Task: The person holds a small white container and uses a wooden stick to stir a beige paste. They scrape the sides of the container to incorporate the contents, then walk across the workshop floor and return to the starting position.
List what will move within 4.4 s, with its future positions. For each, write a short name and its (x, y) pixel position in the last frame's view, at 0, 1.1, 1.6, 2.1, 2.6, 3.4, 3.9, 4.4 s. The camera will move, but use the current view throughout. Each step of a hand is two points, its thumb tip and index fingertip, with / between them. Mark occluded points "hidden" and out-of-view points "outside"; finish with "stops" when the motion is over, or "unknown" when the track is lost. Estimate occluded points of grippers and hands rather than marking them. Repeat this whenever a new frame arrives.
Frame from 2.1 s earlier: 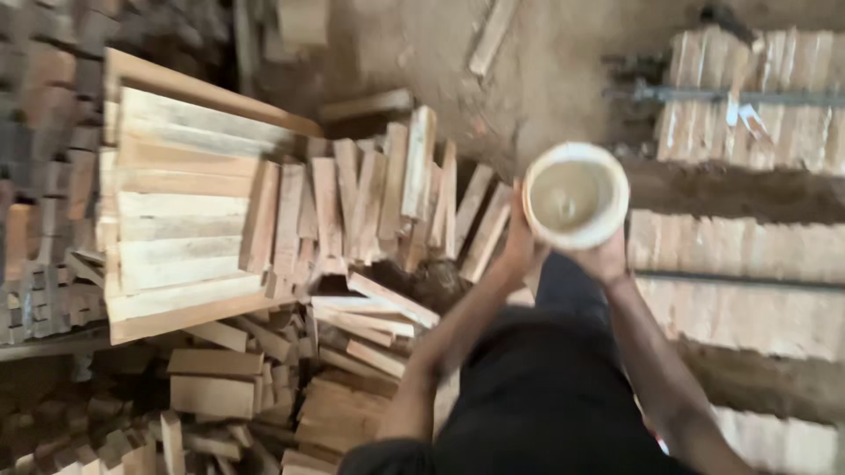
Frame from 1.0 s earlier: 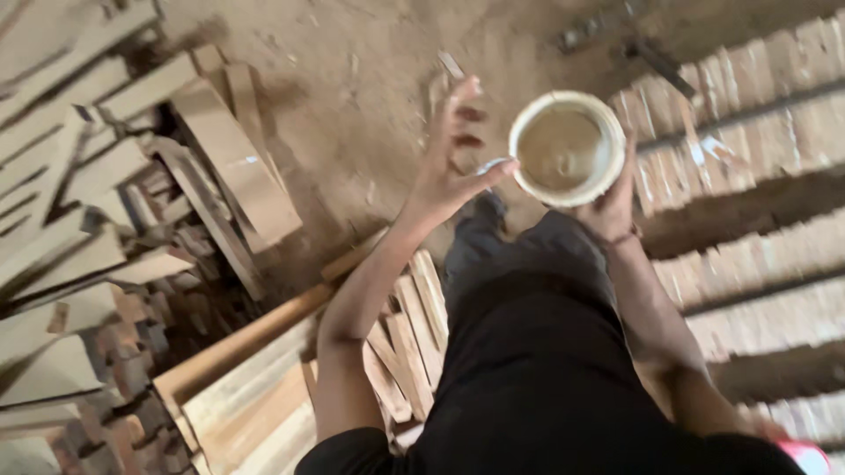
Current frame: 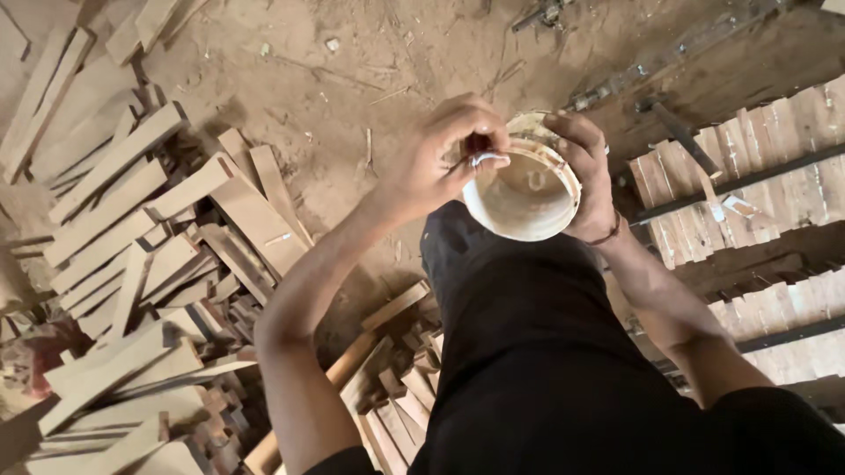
small white plastic container: (523, 182) (397, 163) (392, 146) (375, 144) (374, 147) (352, 155) (342, 161) (392, 112)
left hand: (511, 167)/(500, 151) (389, 137)/(391, 125) (374, 114)/(367, 98) (362, 108)/(361, 102) (350, 107)/(360, 109) (322, 119)/(327, 124) (299, 132)/(307, 131) (219, 95)/(218, 90)
right hand: (519, 188)/(554, 137) (413, 173)/(421, 108) (400, 189)/(401, 105) (390, 193)/(390, 107) (389, 196)/(380, 105) (360, 201)/(358, 122) (358, 205)/(352, 120) (396, 169)/(431, 69)

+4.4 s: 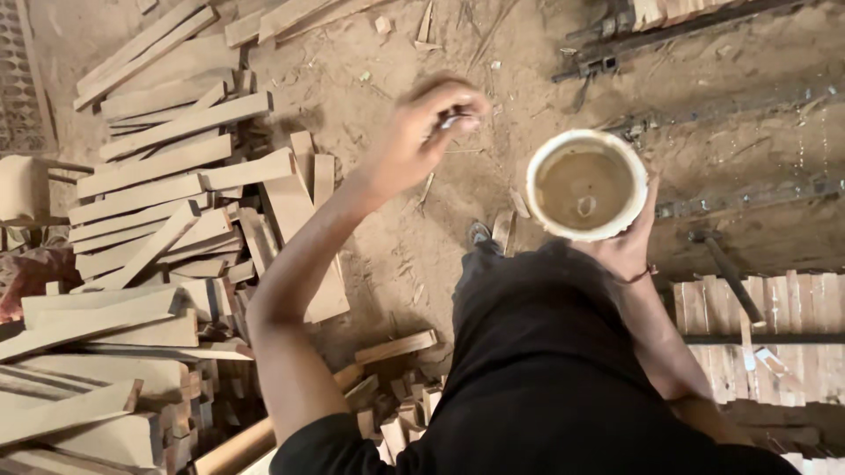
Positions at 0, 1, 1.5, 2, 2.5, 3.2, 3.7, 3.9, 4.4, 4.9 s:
small white plastic container: (586, 185) (561, 224) (550, 232) (538, 229) (527, 237) (537, 230) stops
left hand: (476, 120)/(481, 117) (549, 184)/(555, 168) (538, 191)/(532, 181) (543, 156)/(526, 180) (528, 158)/(535, 171) (536, 150)/(520, 185) (543, 151)/(525, 185) (529, 140)/(510, 176) (518, 131)/(512, 173) (513, 130)/(500, 172)
right hand: (565, 236)/(643, 163) (560, 273)/(580, 179) (550, 284)/(570, 196) (534, 276)/(553, 191) (536, 286)/(549, 192) (533, 276)/(549, 190) (531, 280)/(547, 190) (531, 277)/(549, 189) stops

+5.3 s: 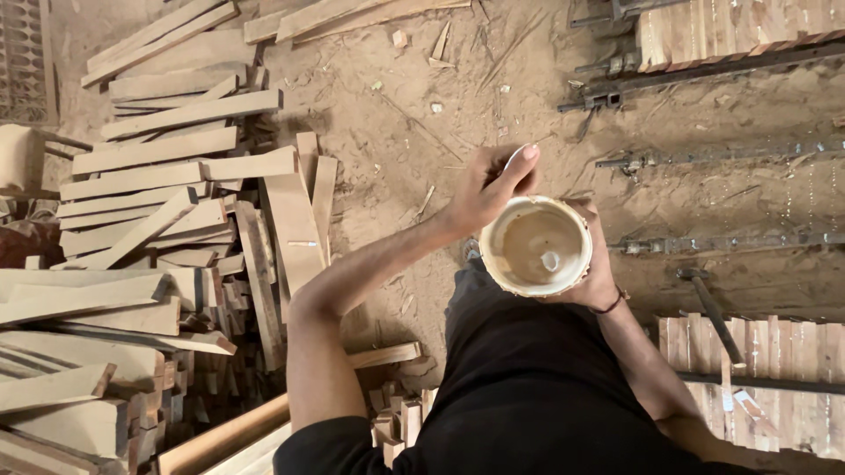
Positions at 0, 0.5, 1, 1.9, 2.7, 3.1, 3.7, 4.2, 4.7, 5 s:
small white plastic container: (536, 247) (540, 239) (534, 234) (544, 237) (548, 236) (538, 234) (536, 250) (534, 264) stops
left hand: (534, 152)/(523, 188) (533, 208)/(548, 185) (517, 206)/(527, 198) (526, 238)/(547, 211) (503, 229)/(524, 236) (502, 230)/(522, 224) (497, 217)/(516, 225) (495, 223)/(501, 228) (461, 247)/(473, 239) (465, 253)/(481, 244)
right hand: (533, 295)/(563, 204) (528, 283)/(564, 201) (522, 271)/(562, 202) (528, 271)/(567, 202) (541, 256)/(579, 198) (537, 262)/(566, 196) (553, 289)/(552, 208) (545, 292)/(546, 219) (538, 297)/(531, 223) (544, 296)/(538, 225)

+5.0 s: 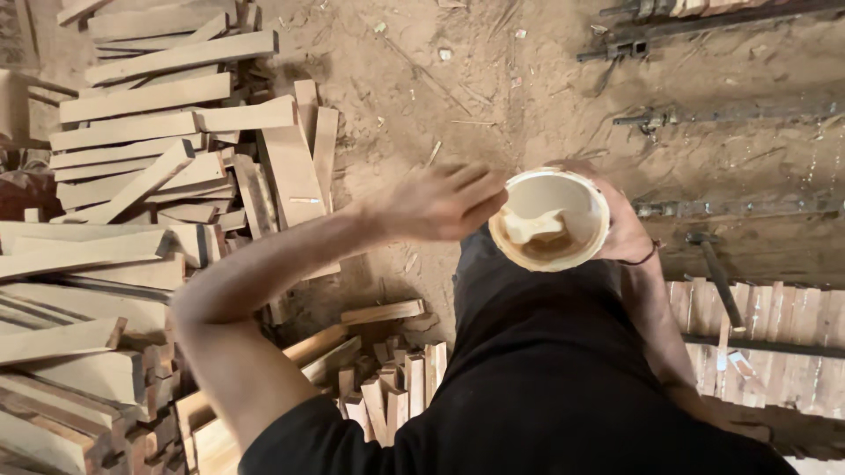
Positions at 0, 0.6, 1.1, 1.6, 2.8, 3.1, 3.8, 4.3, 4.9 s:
small white plastic container: (549, 219) (563, 228) (560, 241) (570, 226) (576, 200) (621, 176) (544, 175) stops
left hand: (485, 204)/(504, 194) (501, 220)/(506, 197) (497, 216)/(504, 215) (515, 211)/(513, 198) (526, 167)/(532, 145) (461, 121)/(463, 107) (537, 157)/(527, 133) (534, 157)/(524, 142) (523, 150)/(511, 140)
right hand: (565, 252)/(563, 177) (579, 260)/(570, 183) (589, 262)/(582, 184) (590, 262)/(590, 180) (574, 244)/(584, 158) (604, 238)/(649, 146) (522, 198)/(595, 150) (539, 189)/(599, 155) (541, 181)/(599, 158)

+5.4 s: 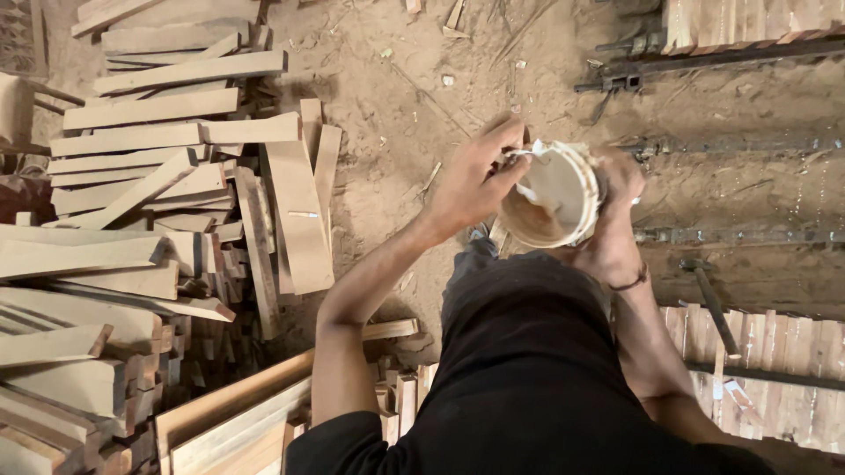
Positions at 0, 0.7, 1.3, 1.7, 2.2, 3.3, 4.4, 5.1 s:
small white plastic container: (551, 194) (535, 205) (565, 196) (574, 190) (563, 194) (558, 195) (586, 191) (581, 188)
left hand: (530, 160)/(521, 147) (544, 176)/(568, 159) (548, 205)/(570, 202) (548, 210)/(558, 199) (531, 209)/(540, 193) (538, 168)/(537, 146) (566, 177)/(578, 164) (556, 179)/(554, 170)
right hand: (539, 237)/(603, 166) (596, 218)/(542, 172) (583, 242)/(598, 159) (587, 237)/(601, 155) (578, 240)/(592, 155) (576, 232)/(583, 156) (610, 223)/(593, 155) (608, 217)/(599, 152)

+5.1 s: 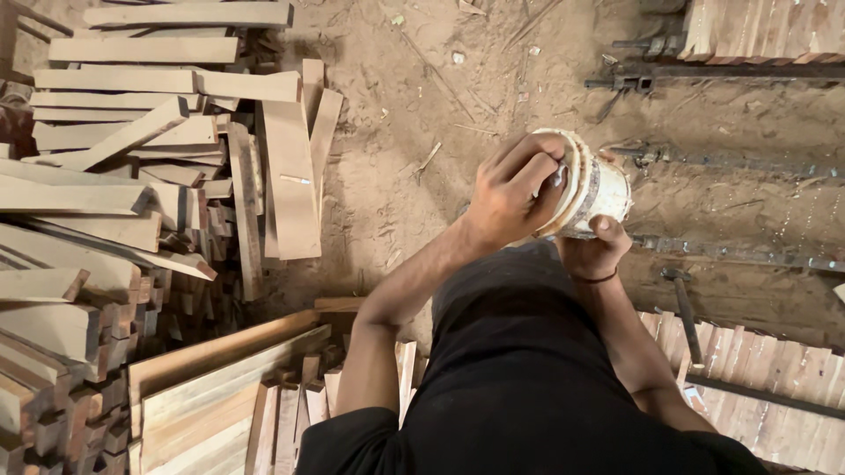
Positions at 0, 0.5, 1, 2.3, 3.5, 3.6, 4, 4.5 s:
small white plastic container: (578, 186) (574, 192) (569, 185) (580, 198) (739, 392) (725, 418) (639, 467) outside
left hand: (555, 174)/(554, 165) (562, 192)/(578, 170) (563, 145)/(566, 129) (571, 177)/(590, 139) (811, 417)/outside (770, 444)/(815, 471) outside outside
right hand: (600, 219)/(602, 152) (600, 224)/(595, 158) (593, 225)/(604, 157) (613, 233)/(615, 163) (736, 421)/(760, 371) (720, 445)/(750, 396) (609, 471)/(667, 451) outside

